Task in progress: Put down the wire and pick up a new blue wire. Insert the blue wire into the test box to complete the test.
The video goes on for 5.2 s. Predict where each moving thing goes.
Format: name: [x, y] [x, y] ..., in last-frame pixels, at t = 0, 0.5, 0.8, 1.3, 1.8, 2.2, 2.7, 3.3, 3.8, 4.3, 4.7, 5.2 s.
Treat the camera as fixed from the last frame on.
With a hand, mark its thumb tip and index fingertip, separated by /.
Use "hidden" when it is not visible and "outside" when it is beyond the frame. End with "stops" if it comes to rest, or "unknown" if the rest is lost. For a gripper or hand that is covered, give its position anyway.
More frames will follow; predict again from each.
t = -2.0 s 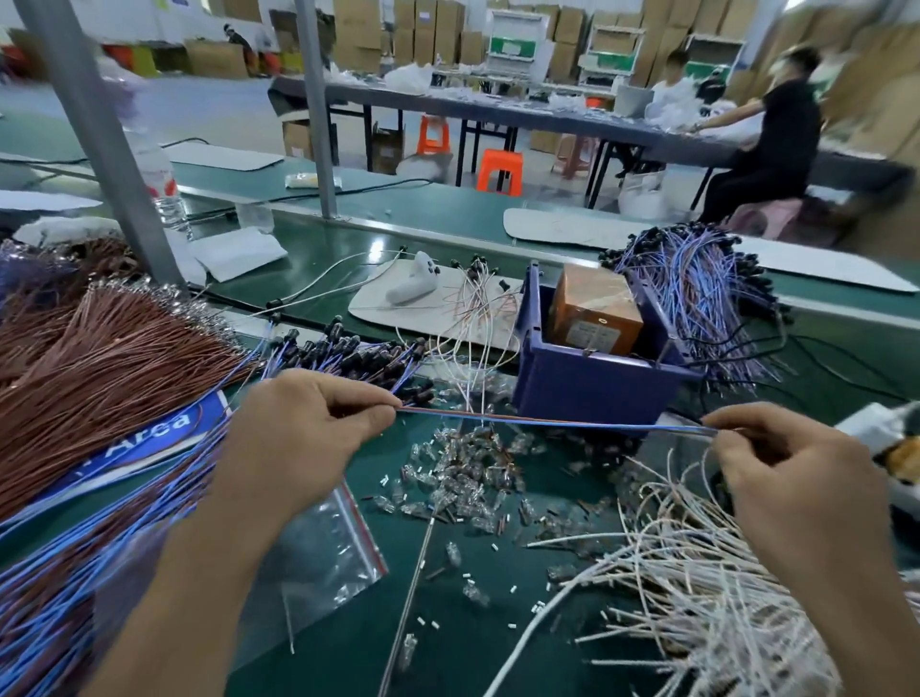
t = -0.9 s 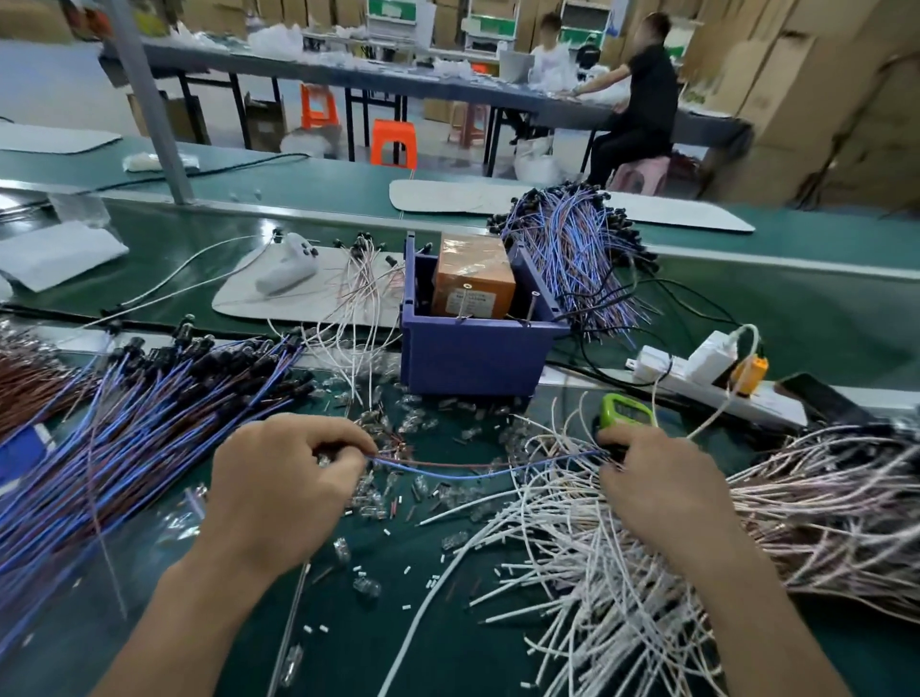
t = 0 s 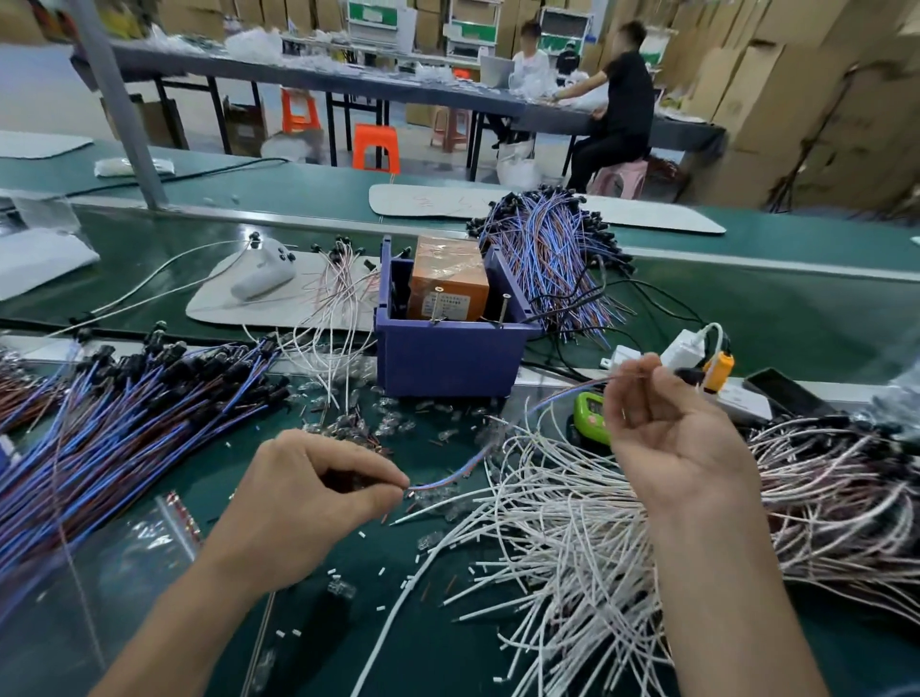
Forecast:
blue and brown wire with black socket: [482, 454] [519, 498] [490, 528] [497, 517] [529, 443] [545, 412] [522, 395] [514, 391] [511, 385] [505, 392] [511, 425] [518, 429]
left hand: [405, 496]/[409, 482] [420, 450]/[412, 408] [488, 419]/[480, 341] [505, 439]/[489, 425] [425, 368]/[442, 364] [420, 343]/[436, 358] [414, 334]/[417, 347] [408, 323]/[414, 334] [400, 321]/[406, 336] [399, 319]/[405, 335] [434, 312]/[446, 316] [455, 318]/[466, 309]
right hand: [642, 367]/[655, 365] [541, 409]/[516, 412] [465, 447]/[461, 429] [458, 444]/[479, 449] [578, 369]/[578, 376] [578, 368]/[584, 372] [549, 351]/[554, 355] [551, 354]/[551, 358] [550, 341]/[547, 339] [538, 341]/[536, 339] [525, 343]/[532, 343] [538, 345]/[545, 348]

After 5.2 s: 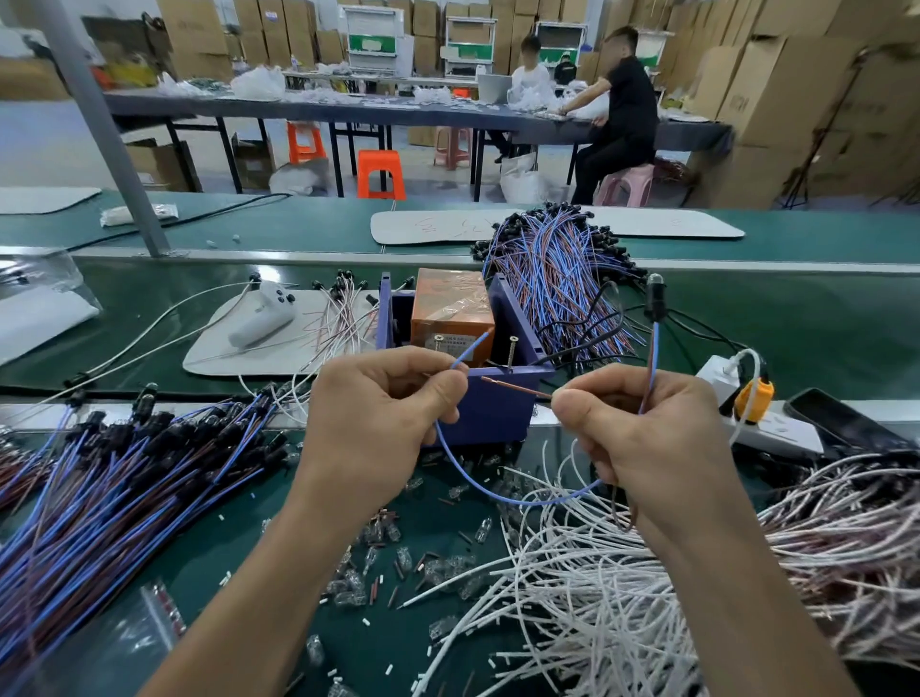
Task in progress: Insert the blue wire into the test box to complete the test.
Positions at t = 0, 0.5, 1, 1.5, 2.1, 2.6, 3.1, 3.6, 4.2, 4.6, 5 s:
blue and brown wire with black socket: [535, 503] [531, 521] [526, 484] [520, 475] [527, 470] [528, 471] [550, 487] [615, 581] [450, 570] [710, 580] outside
left hand: [457, 374]/[467, 367] [477, 396]/[484, 388] [422, 380]/[436, 403] [406, 377]/[411, 411] [401, 379]/[407, 410] [401, 379]/[410, 415] [386, 360]/[395, 357] [609, 450]/[615, 410] [664, 555]/[660, 434] [640, 569]/[677, 610] outside
right hand: [552, 399]/[561, 405] [533, 418]/[539, 415] [550, 403]/[554, 410] [548, 397]/[554, 404] [550, 389]/[554, 385] [549, 380]/[552, 376] [567, 419]/[583, 423] [546, 442]/[559, 465] [687, 447]/[662, 487] [838, 487]/[806, 515] outside

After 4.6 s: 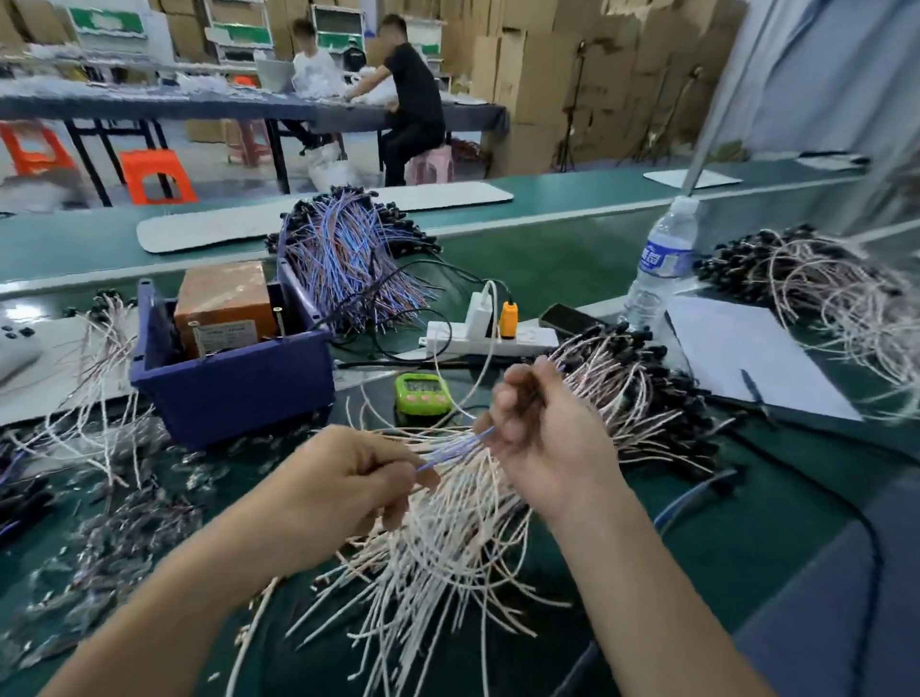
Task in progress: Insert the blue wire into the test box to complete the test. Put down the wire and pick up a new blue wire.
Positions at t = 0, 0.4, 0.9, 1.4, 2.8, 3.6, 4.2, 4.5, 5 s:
blue and brown wire with black socket: [457, 448] [637, 531] [637, 562] [559, 588] hidden hidden hidden hidden hidden
blue and brown wire with black socket: hidden hidden hidden hidden hidden [133, 458] [227, 422] [220, 403] [200, 410]
left hand: [413, 461]/[438, 478] [581, 574]/[576, 613] [596, 563]/[567, 568] [470, 465]/[500, 468] outside [5, 538]/[10, 518] [169, 433]/[185, 444] [141, 431]/[143, 458] [105, 408]/[104, 462]
right hand: [531, 358]/[502, 380] [701, 428]/[687, 468] [708, 453]/[732, 496] [488, 445]/[518, 499] [24, 474]/outside [262, 404]/[232, 412] [283, 411]/[249, 439] [275, 384]/[279, 414] [277, 410]/[274, 426]

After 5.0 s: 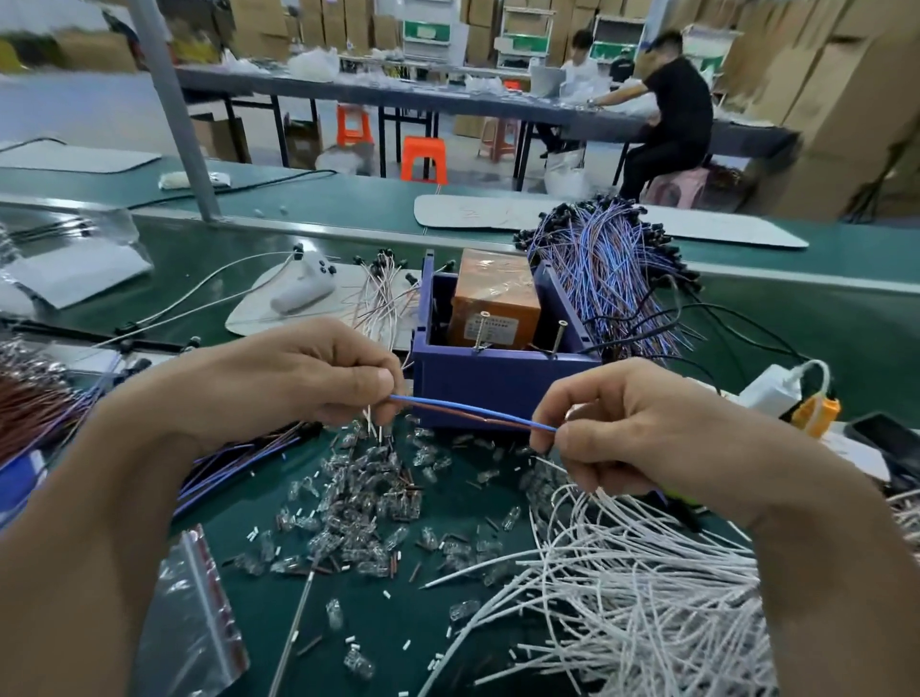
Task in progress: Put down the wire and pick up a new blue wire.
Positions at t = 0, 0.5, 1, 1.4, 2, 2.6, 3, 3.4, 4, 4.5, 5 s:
blue and brown wire with black socket: [477, 412] [464, 443] [456, 538] [441, 497] [436, 468] [435, 501] [473, 531] [520, 515] [447, 526] [507, 502] [495, 504]
left hand: [405, 381]/[387, 431] [337, 306]/[335, 287] [493, 392]/[497, 391] [527, 368]/[514, 363] [528, 388]/[536, 356] [471, 327]/[469, 333] [489, 333]/[497, 341] [531, 388]/[545, 406] [491, 345]/[499, 355] [484, 344]/[495, 359] [491, 333]/[497, 332]
right hand: [543, 440]/[542, 461] [587, 517]/[590, 530] [512, 415]/[500, 424] [478, 410]/[464, 411] [502, 382]/[498, 394] [566, 480]/[491, 439] [616, 456]/[560, 463] [549, 407]/[565, 360] [588, 427]/[567, 338] [524, 322]/[523, 347] [482, 365]/[473, 383]

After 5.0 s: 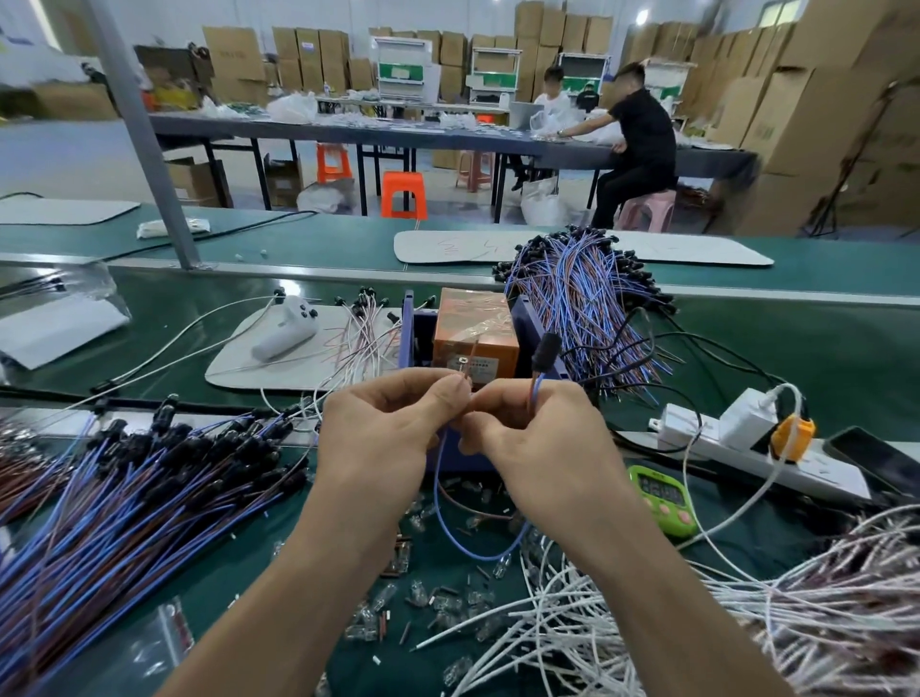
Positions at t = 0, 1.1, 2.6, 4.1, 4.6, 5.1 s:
blue and brown wire with black socket: [482, 558] [444, 585] [403, 634] [415, 648] [409, 655] [406, 661]
small clear bulb: hidden hidden hidden [380, 483] [359, 493] [366, 496]
left hand: [468, 382]/[473, 383] [358, 387]/[362, 371] [353, 488]/[363, 462] [360, 495]/[367, 473] [370, 498]/[378, 472] [376, 506]/[379, 479]
right hand: [462, 413]/[453, 433] [450, 443]/[431, 483] [408, 467]/[392, 492] [387, 476]/[375, 466] [370, 479]/[375, 498] [374, 486]/[378, 506]

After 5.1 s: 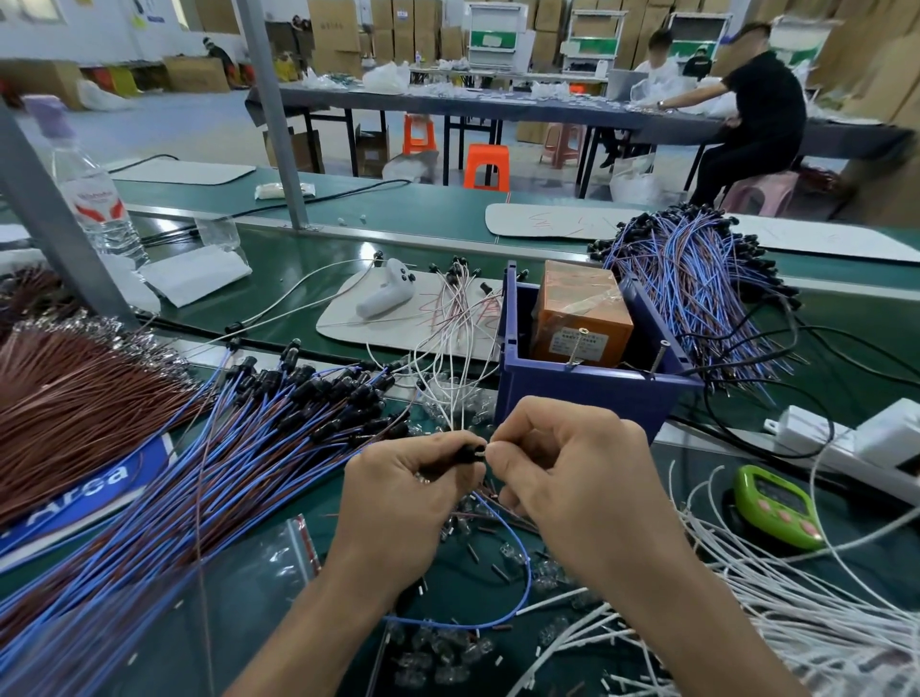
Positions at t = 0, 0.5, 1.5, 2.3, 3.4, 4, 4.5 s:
blue and brown wire with black socket: [515, 611] [517, 619] [521, 632] [503, 628] [576, 493] [642, 454] [645, 500]
left hand: [482, 464]/[492, 438] [489, 472]/[506, 432] [508, 455]/[516, 435] [478, 454]/[494, 426] [551, 520]/[523, 380] [522, 471]/[543, 449] [499, 477]/[518, 472]
right hand: [491, 443]/[497, 462] [501, 453]/[499, 470] [497, 454]/[502, 453] [495, 453]/[492, 451] [537, 381]/[516, 435] [727, 361]/[704, 426] [763, 595]/[727, 606]

